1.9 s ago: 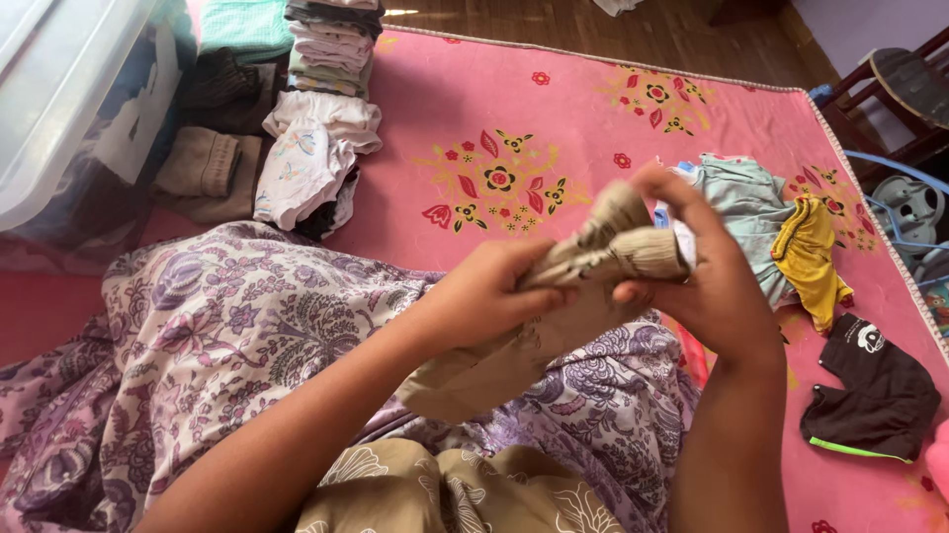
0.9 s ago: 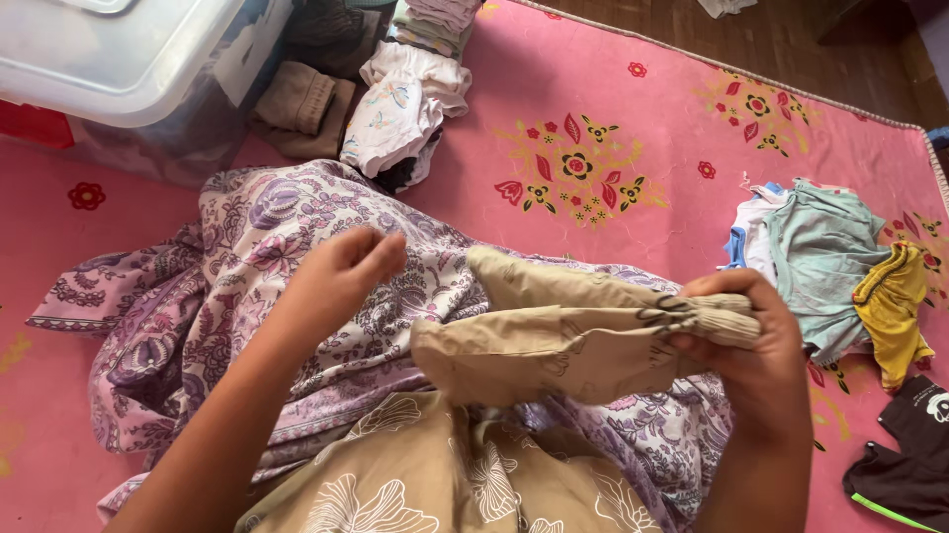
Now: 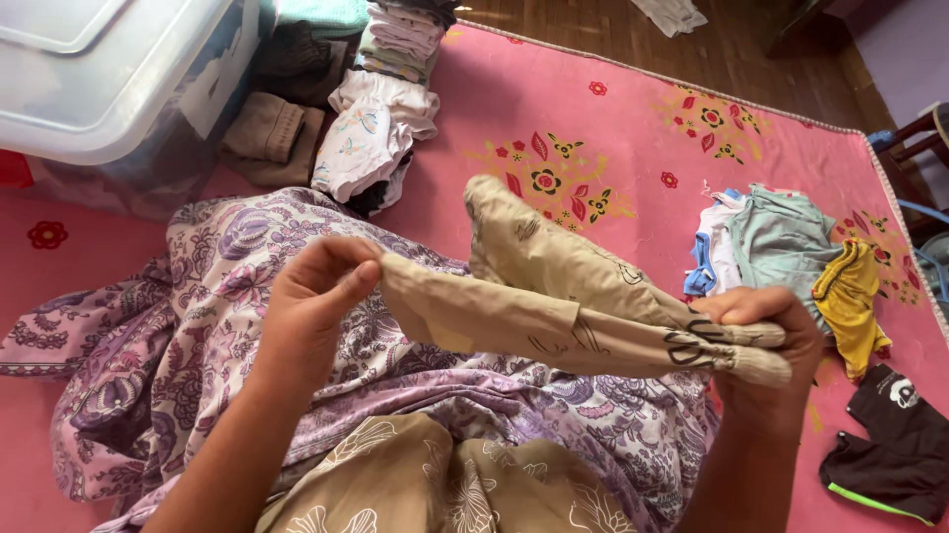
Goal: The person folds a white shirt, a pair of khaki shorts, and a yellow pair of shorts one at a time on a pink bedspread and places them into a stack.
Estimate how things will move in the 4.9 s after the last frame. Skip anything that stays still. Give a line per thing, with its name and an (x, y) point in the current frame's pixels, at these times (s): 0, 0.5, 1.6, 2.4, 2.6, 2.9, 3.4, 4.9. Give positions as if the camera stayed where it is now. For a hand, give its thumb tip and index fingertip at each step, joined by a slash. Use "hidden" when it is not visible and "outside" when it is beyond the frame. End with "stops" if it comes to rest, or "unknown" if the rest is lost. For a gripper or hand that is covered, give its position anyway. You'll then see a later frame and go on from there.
khaki printed shorts: (571, 301) (616, 297) (604, 341) (639, 362) (624, 348) (623, 354) (604, 324) (585, 314)
left hand: (367, 269)/(368, 256) (564, 313)/(561, 268) (580, 261)/(557, 267) (619, 276)/(633, 258) (662, 375)/(669, 330) (641, 430)/(657, 363) (611, 441)/(608, 406) (574, 344)/(571, 339)
right hand: (725, 336)/(732, 319) (717, 338)/(724, 311) (588, 345)/(627, 305) (691, 405)/(684, 400) (694, 401)/(693, 398) (698, 402)/(707, 399) (660, 361)/(646, 347) (566, 378)/(601, 337)

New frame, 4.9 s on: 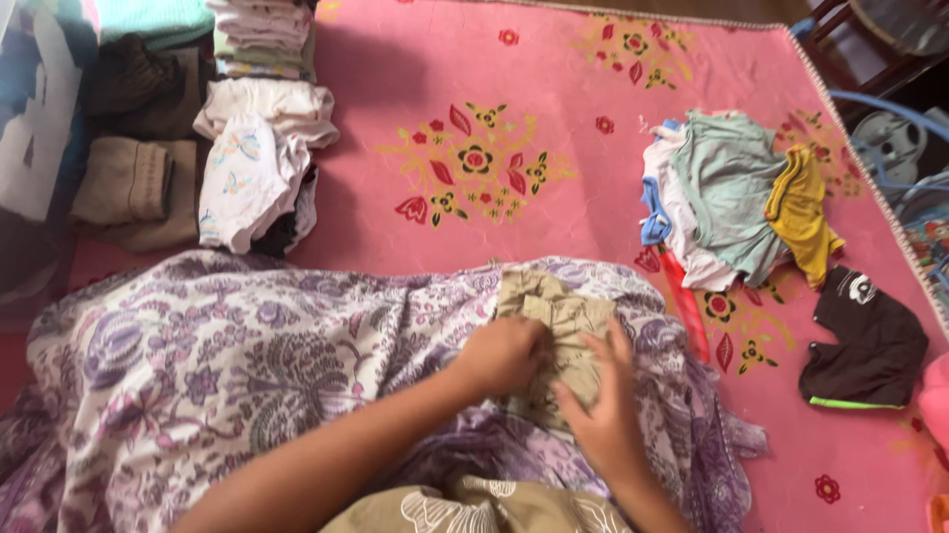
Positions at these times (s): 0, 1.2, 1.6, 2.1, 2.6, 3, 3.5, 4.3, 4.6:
khaki printed shorts: (555, 341) (379, 221) (236, 139) (148, 182) (153, 176) (144, 201) stops
left hand: (548, 353)/(543, 346) (366, 240)/(391, 229) (177, 161)/(184, 124) outside outside outside (424, 201)/(427, 196) (462, 256)/(466, 258) (455, 262)/(460, 263)
right hand: (548, 397)/(574, 342) (512, 159)/(425, 190) (343, 140)/(331, 129) (171, 187)/(223, 150) (157, 196)/(212, 142) (252, 194)/(275, 167) (631, 225)/(641, 222) (742, 253)/(775, 245) (766, 239)/(802, 244)

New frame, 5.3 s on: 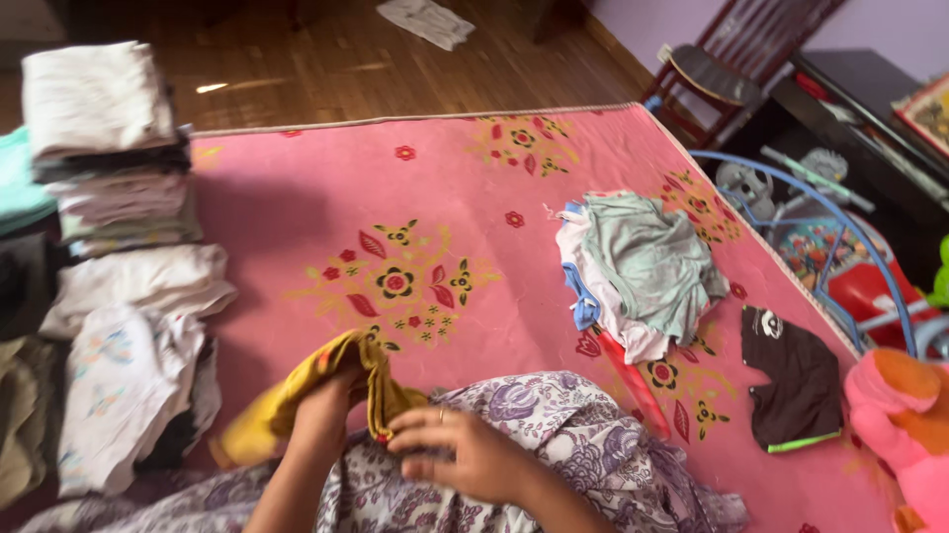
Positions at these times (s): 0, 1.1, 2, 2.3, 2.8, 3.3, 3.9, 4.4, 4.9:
yellow shorts with red stripes: (329, 385) (363, 295) (308, 288) (372, 397) (372, 372) (385, 381) (417, 360) (435, 368) (353, 414)
left hand: (360, 360)/(369, 348) (327, 323)/(347, 320) (258, 304)/(269, 312) (334, 388)/(328, 356) (256, 353)/(252, 334) (283, 341)/(311, 332) (252, 374)/(304, 343) (276, 358)/(298, 344) (222, 334)/(219, 327)
right hand: (412, 467)/(398, 446) (340, 357)/(349, 329) (308, 376)/(343, 320) (362, 346)/(368, 276) (373, 361)/(342, 349) (412, 397)/(369, 368) (404, 303)/(370, 301) (415, 383)/(360, 363) (342, 493)/(297, 460)

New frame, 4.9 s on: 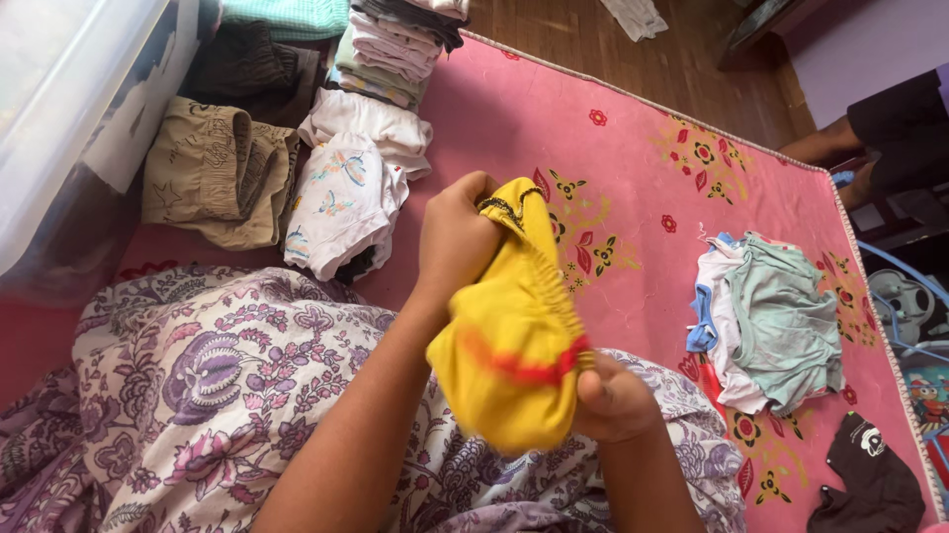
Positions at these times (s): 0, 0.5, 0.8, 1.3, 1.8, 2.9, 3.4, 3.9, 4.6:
yellow shorts with red stripes: (512, 326) (563, 348) (557, 276) (575, 289) (535, 338) (565, 291) (559, 298) (555, 316) (576, 311)
left hand: (509, 205)/(502, 199) (516, 222)/(513, 216) (508, 233)/(523, 236) (509, 220)/(535, 218) (503, 318)/(561, 324) (540, 230)/(582, 260) (565, 265)/(586, 312) (574, 260)/(587, 295) (543, 212)/(552, 233)
right hand: (593, 373)/(509, 335) (623, 376)/(554, 352) (559, 360)/(551, 334) (700, 320)/(672, 290) (592, 305)/(571, 297) (657, 295)/(616, 268) (634, 296)/(629, 281) (612, 315)/(583, 295) (658, 369)/(624, 305)

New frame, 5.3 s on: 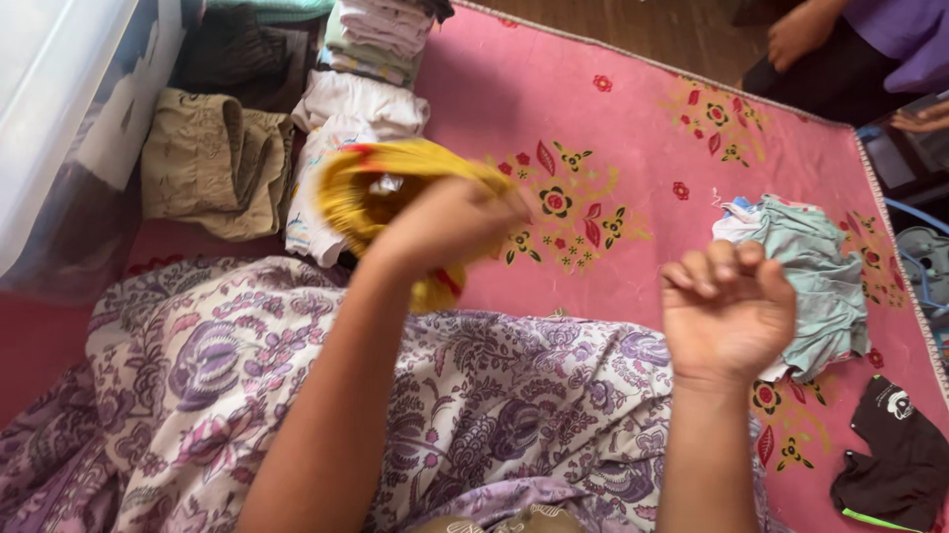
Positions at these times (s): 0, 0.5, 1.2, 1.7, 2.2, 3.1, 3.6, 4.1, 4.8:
yellow shorts with red stripes: (393, 200) (507, 332) (587, 133) (508, 197) (499, 204) (480, 245) (486, 240) (506, 248) (508, 254)
left hand: (525, 208)/(497, 243) (470, 240)/(448, 249) (536, 187)/(517, 175) (506, 278)/(484, 266) (457, 240)/(448, 241) (526, 282)/(512, 274) (522, 276)/(508, 268) (536, 237)/(525, 238) (538, 246)/(540, 233)
right hand: (778, 271)/(750, 270) (618, 341)/(591, 326) (642, 215)/(671, 211) (548, 284)/(555, 273) (553, 254)/(554, 241) (533, 230)/(526, 235) (557, 212)/(561, 206) (579, 187)/(584, 179) (563, 223)/(551, 200)

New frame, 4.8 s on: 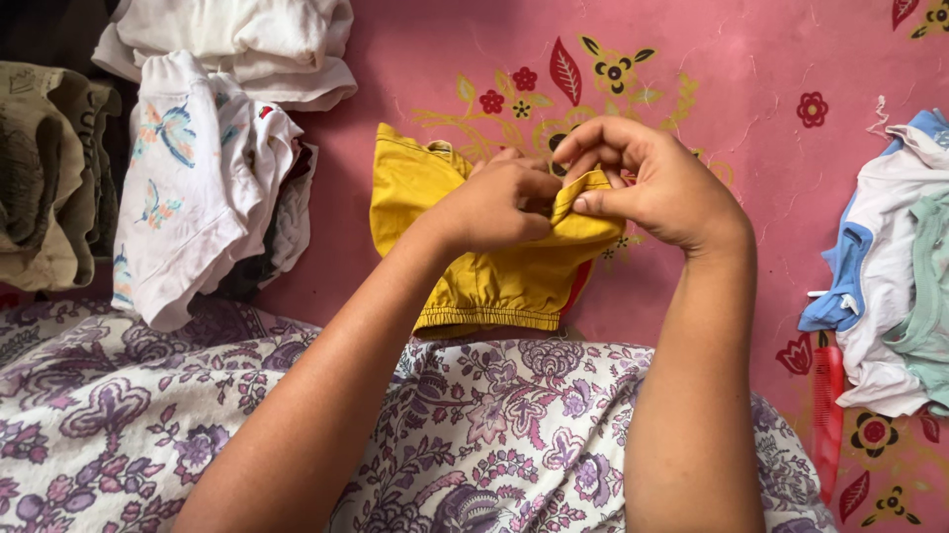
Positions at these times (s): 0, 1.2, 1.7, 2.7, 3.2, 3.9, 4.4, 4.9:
yellow shorts with red stripes: (489, 244) (538, 212) (520, 138) (505, 160) (571, 266) (475, 280) (467, 278) (520, 240)
left hand: (543, 225)/(552, 200) (450, 166)/(427, 140) (498, 224)/(480, 182) (440, 236)/(416, 220) (463, 231)/(470, 182) (467, 191)/(478, 175) (418, 227)/(447, 208) (414, 133)/(441, 117)
right hand: (580, 202)/(563, 157) (607, 201)/(605, 176) (572, 229)/(624, 174) (578, 225)/(565, 206) (718, 251)/(716, 235) (576, 224)/(565, 184) (557, 230)/(565, 213) (646, 247)/(660, 241)

